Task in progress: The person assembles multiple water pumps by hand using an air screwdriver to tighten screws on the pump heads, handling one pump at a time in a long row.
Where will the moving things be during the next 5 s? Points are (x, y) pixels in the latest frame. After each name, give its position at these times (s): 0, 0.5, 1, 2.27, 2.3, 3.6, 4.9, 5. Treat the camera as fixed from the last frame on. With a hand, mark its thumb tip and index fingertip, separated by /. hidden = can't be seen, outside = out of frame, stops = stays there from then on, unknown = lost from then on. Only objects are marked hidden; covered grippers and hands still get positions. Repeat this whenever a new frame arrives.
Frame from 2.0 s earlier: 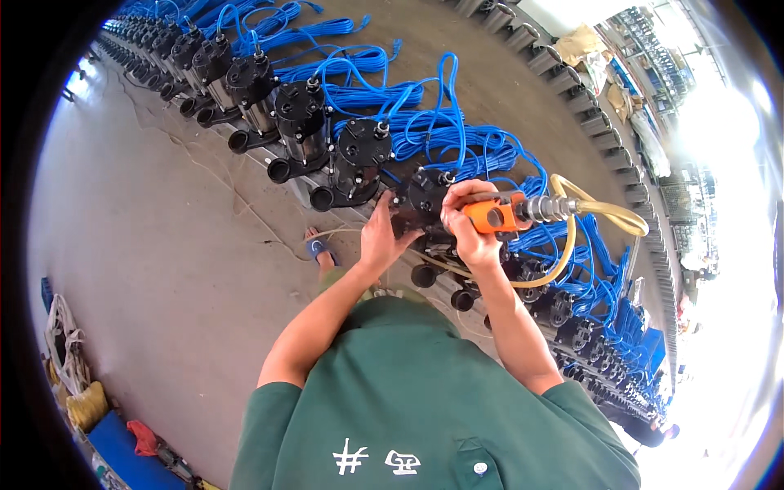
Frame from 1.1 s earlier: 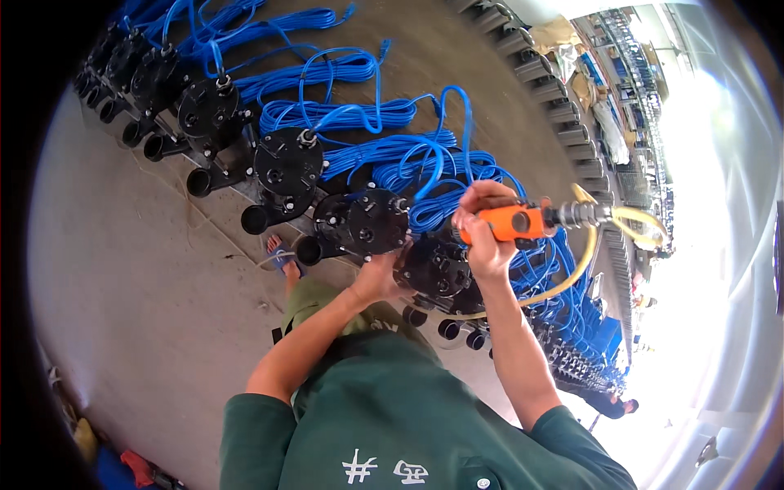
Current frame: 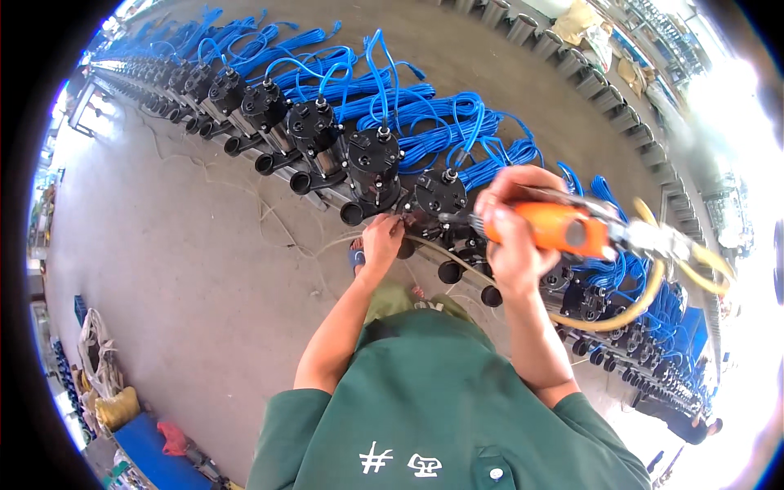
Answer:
orange air screwdriver: (549, 228) (456, 176) (525, 221) (537, 179) (535, 182) (482, 146) (447, 176) (445, 167)
left hand: (400, 223)/(399, 218) (404, 228)/(403, 221) (411, 134)/(409, 131) (436, 211)/(439, 215) (435, 212)/(439, 216) (413, 206)/(409, 202) (410, 237)/(420, 237) (429, 235)/(438, 234)
right hand: (499, 208)/(513, 174) (411, 184)/(415, 162) (474, 190)/(487, 172) (504, 165)/(525, 167) (503, 168)/(523, 168) (451, 141)/(465, 122) (406, 183)/(406, 164) (409, 176)/(406, 153)

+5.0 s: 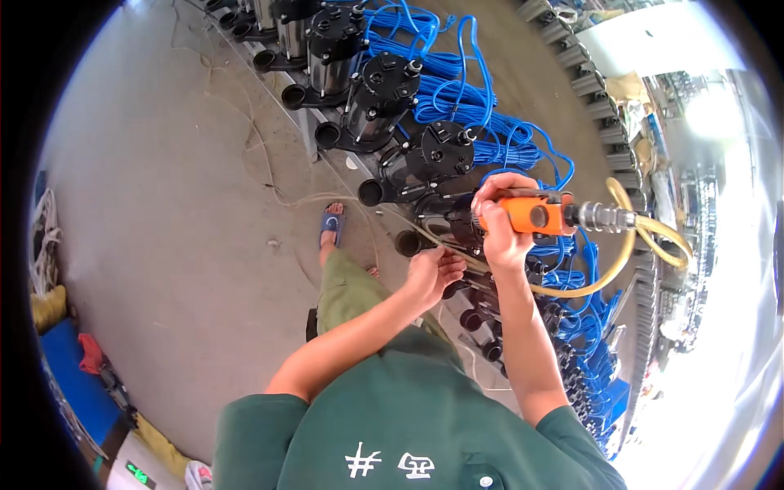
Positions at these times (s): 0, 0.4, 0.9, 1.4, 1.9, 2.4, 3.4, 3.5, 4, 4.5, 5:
orange air screwdriver: (529, 214) (572, 294) (572, 285) (562, 279) (550, 272) (589, 235) (587, 219) (577, 201) (597, 221) (589, 315) (585, 321)
black water pump with blue cable: (453, 220) (453, 220) (453, 220) (453, 220) (453, 220) (506, 231) (479, 225) (478, 227) (475, 239) hidden hidden
left hand: (443, 248)/(452, 250) (451, 243)/(461, 238) (449, 245)/(458, 244) (443, 248)/(452, 250) (418, 261)/(424, 263) (443, 244)/(432, 193) (454, 254)/(462, 193) (453, 260)/(462, 200) (454, 260)/(466, 201) (427, 265)/(421, 258) (449, 261)/(449, 256)
right hand: (486, 203)/(495, 179) (550, 280)/(564, 242) (546, 270)/(563, 239) (526, 263)/(541, 247) (508, 256)/(519, 237) (562, 220)/(574, 209) (551, 191)/(568, 170) (542, 179)/(557, 160) (562, 192)/(585, 175) (568, 293)/(584, 280) (557, 298)/(574, 283)

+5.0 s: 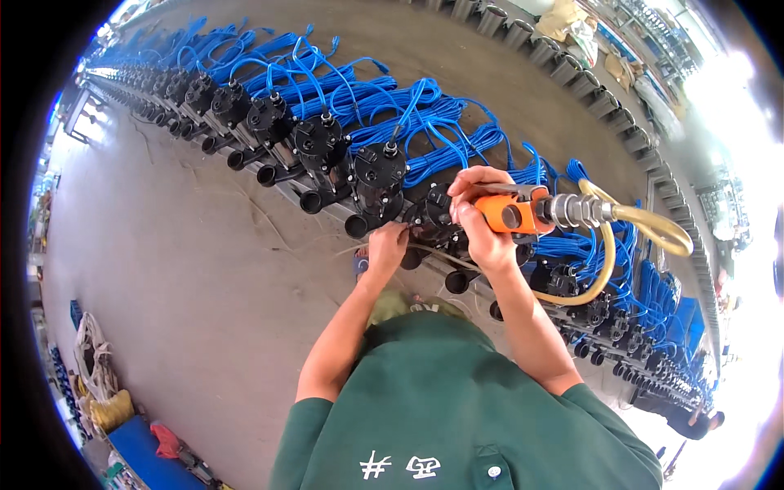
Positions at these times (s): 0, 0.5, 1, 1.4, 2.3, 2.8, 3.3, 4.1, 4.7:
orange air screwdriver: (510, 212) (454, 196) (580, 254) (578, 253) (530, 206) (562, 166) (485, 172) (620, 236) (552, 260)
left hand: (407, 233)/(406, 228) (407, 238)/(407, 232) (476, 136)/(482, 129) (444, 216)/(445, 218) (471, 171)/(485, 175) (408, 204)/(411, 201) (416, 218)/(414, 213) (379, 182)/(385, 174) (439, 249)/(449, 251)
right hand: (458, 202)/(461, 176) (415, 202)/(414, 177) (534, 229)/(545, 211) (538, 233)/(555, 225) (498, 187)/(510, 178) (517, 165)/(536, 158) (453, 162)/(461, 146) (585, 230)/(612, 180) (520, 250)/(526, 215)

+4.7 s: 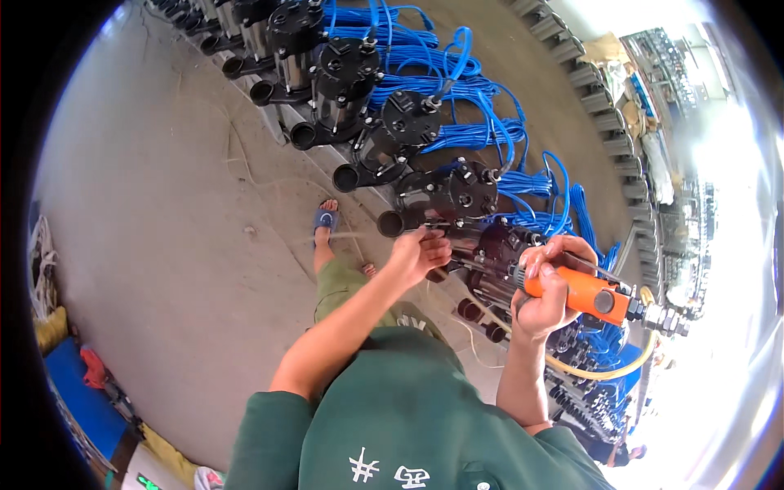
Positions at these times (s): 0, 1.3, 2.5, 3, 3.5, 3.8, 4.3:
orange air screwdriver: (579, 292) (538, 231) (543, 142) (647, 227) (629, 337) (599, 293) (560, 259)
black water pump with blue cable: (458, 192) (458, 192) (461, 212) (522, 298) stops
black water pump with blue cable: (407, 124) (407, 124) (407, 124) (449, 198) (502, 253) stops
left hand: (427, 229)/(437, 234) (438, 229)/(409, 189) (435, 232)/(438, 173) (424, 205)/(410, 178) (430, 238)/(429, 231) (433, 242)/(434, 236) (431, 246)/(432, 238)
right hand: (551, 270)/(566, 235) (500, 219)/(511, 186) (502, 129)/(513, 115) (622, 230)/(641, 210) (612, 318)/(633, 300) (571, 280)/(589, 258) (520, 245)/(532, 226)

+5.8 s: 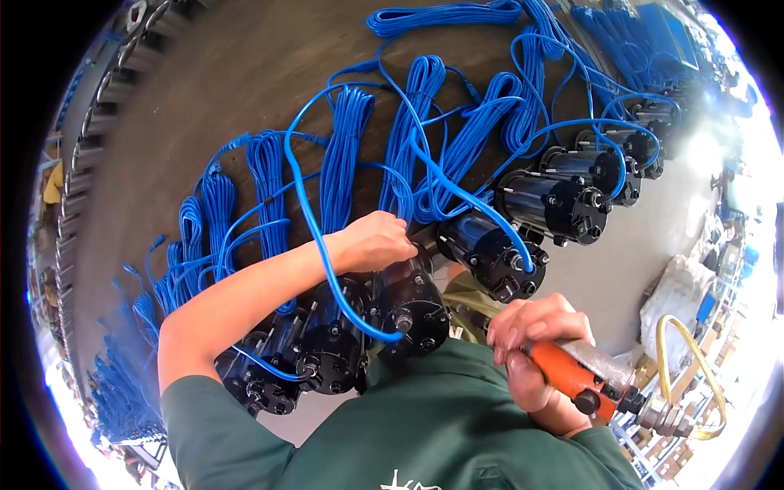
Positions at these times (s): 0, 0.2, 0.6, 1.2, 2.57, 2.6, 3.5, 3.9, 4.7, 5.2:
orange air screwdriver: (578, 377) (527, 362) (499, 335) outside (385, 330) (382, 332) (380, 338) (367, 334) (389, 342) (372, 332)
left hand: (394, 255)/(400, 251) (400, 256)/(399, 252) (400, 259)/(405, 249) (370, 277)/(367, 272) (370, 285)/(365, 269) (370, 272)/(367, 256) (364, 277)/(370, 251) (379, 282)/(370, 271) (366, 277)/(369, 250) (377, 288)/(372, 276)
right hand: (511, 351)/(532, 327) (463, 329)/(472, 308) (435, 307)/(442, 291) (450, 448)/(468, 438) (348, 330)/(327, 322) (346, 332)/(323, 323) (351, 339)/(325, 326) (343, 341)/(313, 330) (361, 339)/(331, 336) (349, 334)/(321, 331)

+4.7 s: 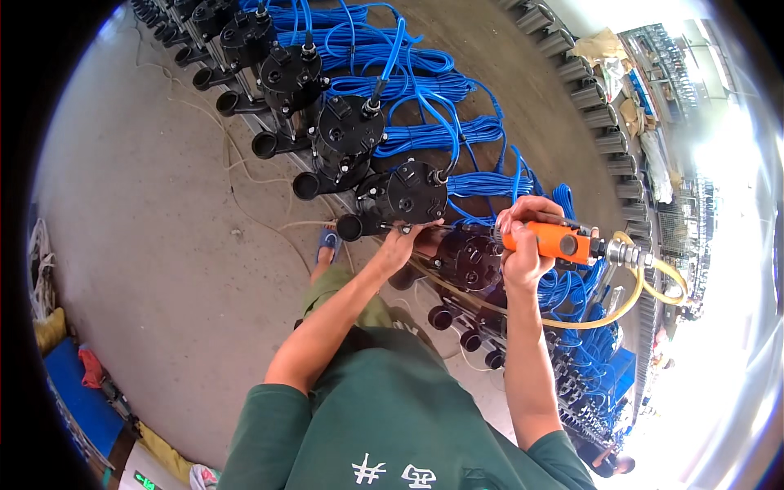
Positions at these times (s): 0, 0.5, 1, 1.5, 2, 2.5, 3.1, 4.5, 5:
orange air screwdriver: (551, 241) (543, 231) (544, 283) (551, 315) (557, 325) (549, 324) (555, 309) (606, 446) (576, 414)
black water pump with blue cable: (469, 258) (469, 258) (469, 258) (469, 258) (469, 258) (469, 258) (466, 255) (575, 383) (575, 383)
left hand: (421, 225)/(439, 223) (407, 239)/(410, 231) (420, 297)/(415, 279) (440, 266)/(448, 264) (436, 267)/(445, 265) (434, 270)/(443, 269) (438, 274)/(412, 232) (424, 294)/(439, 277) (413, 230)/(420, 219)
right hand: (516, 225)/(528, 204) (510, 216)/(520, 196) (501, 268)/(512, 236) (511, 297)/(523, 262) (528, 309)/(541, 280) (515, 307)/(530, 291) (515, 294)/(528, 270) (599, 432)/(623, 423) (564, 404)/(583, 392)

